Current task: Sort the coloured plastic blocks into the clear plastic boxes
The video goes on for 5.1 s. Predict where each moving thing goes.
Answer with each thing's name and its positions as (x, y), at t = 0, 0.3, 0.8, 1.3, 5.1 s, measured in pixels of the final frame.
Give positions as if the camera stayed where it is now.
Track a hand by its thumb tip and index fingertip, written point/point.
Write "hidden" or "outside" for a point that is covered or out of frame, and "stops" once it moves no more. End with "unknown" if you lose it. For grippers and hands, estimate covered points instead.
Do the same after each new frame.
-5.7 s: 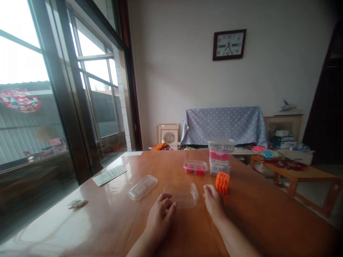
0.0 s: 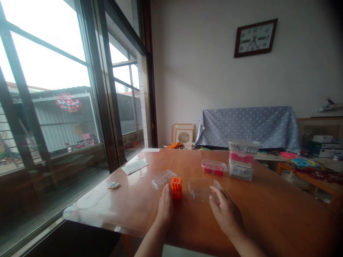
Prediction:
open clear plastic box: (203, 191) (205, 190) (210, 188) (210, 188) (207, 188)
left hand: (168, 186)/(170, 183) (170, 185)/(171, 183) (172, 184)/(174, 183) (174, 185)/(176, 184) (181, 194)/(177, 181)
right hand: (213, 199)/(210, 190) (219, 200)/(214, 192) (223, 198)/(217, 191) (234, 182)/(232, 180) (221, 186)/(221, 183)

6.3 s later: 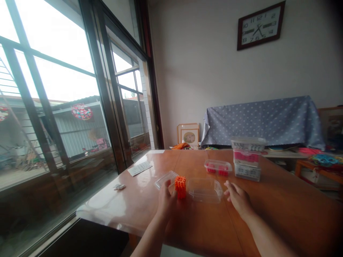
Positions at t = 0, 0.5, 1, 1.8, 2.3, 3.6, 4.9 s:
orange lattice block: hidden (181, 179) (181, 178) (211, 188) (214, 192) (214, 196) (214, 196)
orange lattice block: hidden hidden hidden (181, 180) (181, 180) (181, 180) (213, 189)
left hand: (175, 190)/(170, 181) (177, 183)/(181, 171) (179, 184)/(183, 174) (211, 194)/(210, 185) (214, 197)/(212, 191) (182, 184)/(185, 174) (216, 196)/(213, 187)

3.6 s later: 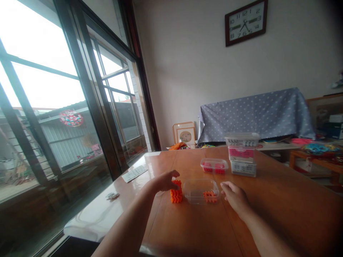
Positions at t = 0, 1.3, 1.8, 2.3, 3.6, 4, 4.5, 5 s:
orange lattice block: (176, 183) (210, 191) (210, 193) (210, 193) (210, 193) hidden hidden hidden
orange lattice block: hidden (175, 185) (175, 185) hidden (200, 183) (209, 189) (211, 193) (211, 193)
left hand: (177, 189)/(179, 177) (213, 198)/(210, 188) unknown

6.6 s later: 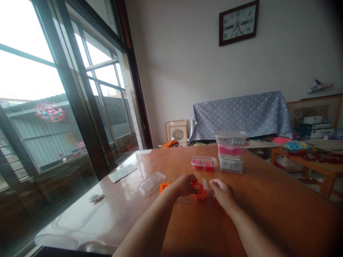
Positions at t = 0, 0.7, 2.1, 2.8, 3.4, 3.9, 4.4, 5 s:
orange lattice block: (165, 186) (165, 186) (165, 186) (165, 186) (165, 188) (185, 179) (191, 184) (199, 189)
left hand: (199, 194)/(197, 183) (197, 190)/(197, 186) (161, 209)/(161, 213) stops
right hand: (211, 182)/(209, 185) (212, 182)/(210, 185) (207, 184)/(207, 184) (167, 193)/(164, 178) (165, 195)/(161, 184) (184, 186)/(182, 175) unknown

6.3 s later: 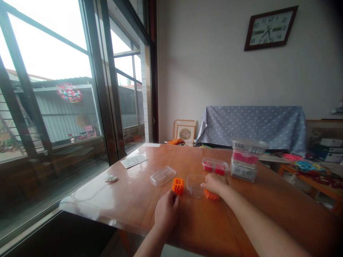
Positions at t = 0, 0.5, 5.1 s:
right hand: (202, 185)/(208, 186) (205, 182)/(208, 183) (217, 179)/(213, 181)

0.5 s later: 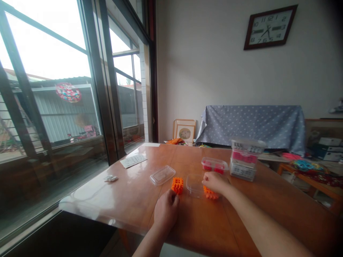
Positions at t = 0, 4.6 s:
right hand: (205, 181)/(208, 182) (216, 178)/(213, 180)

